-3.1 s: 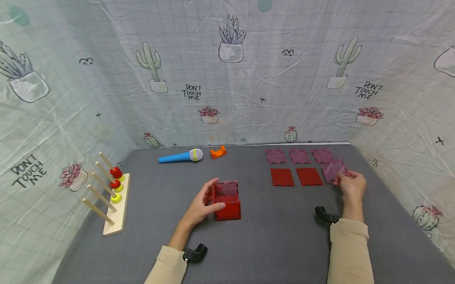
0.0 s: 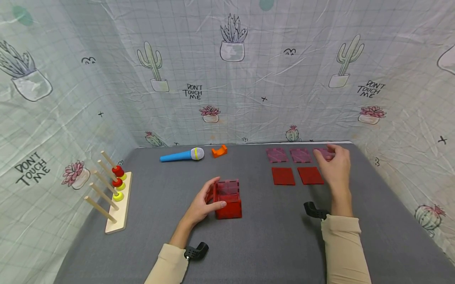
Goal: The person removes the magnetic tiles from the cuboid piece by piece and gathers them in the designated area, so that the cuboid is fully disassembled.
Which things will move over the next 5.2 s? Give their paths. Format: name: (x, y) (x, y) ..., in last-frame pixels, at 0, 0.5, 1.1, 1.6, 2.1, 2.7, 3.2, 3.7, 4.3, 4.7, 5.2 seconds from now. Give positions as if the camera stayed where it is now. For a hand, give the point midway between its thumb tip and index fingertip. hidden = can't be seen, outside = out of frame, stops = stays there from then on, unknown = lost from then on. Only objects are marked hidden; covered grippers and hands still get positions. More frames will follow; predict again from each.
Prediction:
right hand: (322, 148) (312, 147) (304, 148) (294, 151) (274, 157) (252, 171) (238, 185) (234, 193) (233, 198) (233, 204) (235, 208)

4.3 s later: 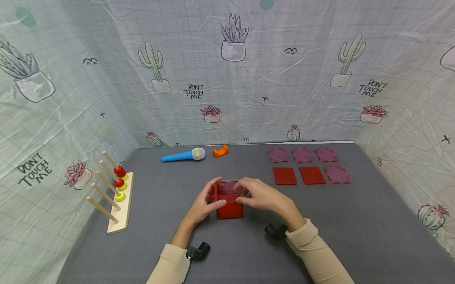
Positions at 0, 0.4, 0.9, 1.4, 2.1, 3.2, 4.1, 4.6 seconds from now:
red square magnetic tile: (230, 210) (230, 209) (230, 209) (230, 210) (237, 211) (270, 198) (291, 202) (291, 203)
right hand: (234, 198) (235, 205) (237, 208) (240, 209) (247, 209) (273, 190) (294, 192) (297, 197)

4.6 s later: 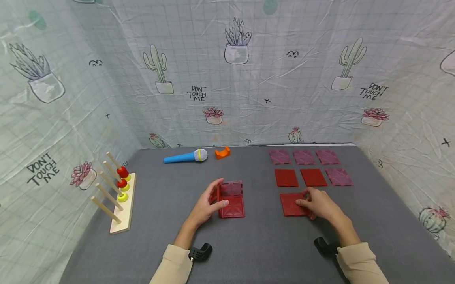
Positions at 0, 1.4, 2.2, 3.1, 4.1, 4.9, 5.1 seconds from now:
right hand: (298, 199) (292, 187) (279, 185) (256, 178) (238, 189) stops

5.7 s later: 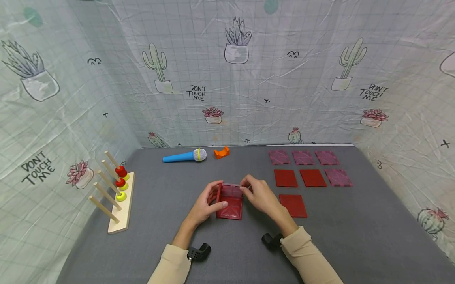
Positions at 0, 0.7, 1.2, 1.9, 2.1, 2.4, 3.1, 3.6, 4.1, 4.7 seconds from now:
translucent purple square magnetic tile: (232, 191) (232, 190) (233, 190) (237, 190) (237, 185) (243, 176) (264, 165) (282, 160) (310, 170) (324, 193)
right hand: (239, 189) (240, 189) (241, 189) (246, 187) (248, 182) (253, 174) (275, 159) (291, 158) (318, 165) (333, 189)

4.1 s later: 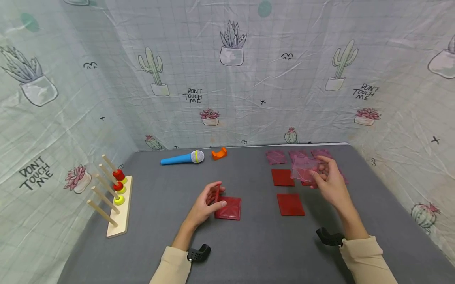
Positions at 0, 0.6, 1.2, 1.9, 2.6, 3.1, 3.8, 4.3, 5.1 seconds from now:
translucent purple square magnetic tile: (305, 169) (320, 191) (321, 202) (320, 203) (321, 208) stops
right hand: (314, 164) (329, 187) (329, 196) (326, 202) (319, 192) (289, 179) (251, 190) (237, 203) (235, 213)

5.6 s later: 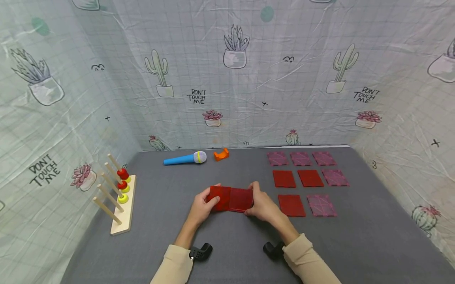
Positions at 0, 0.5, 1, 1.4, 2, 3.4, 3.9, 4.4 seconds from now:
red square magnetic tile: (241, 200) (246, 194) (247, 190) (259, 187) (296, 179) (346, 196) (349, 200) (346, 200)
red square magnetic tile: (220, 198) (223, 196) (225, 195) (228, 196) (232, 199) (273, 232) (285, 237) (299, 239)
left hand: (218, 193) (221, 194) (221, 197) (223, 199) (226, 203) (265, 236) (279, 240) (292, 245)
right hand: (245, 202) (250, 194) (254, 189) (265, 186) (303, 181) (358, 196) (357, 200) (353, 203)

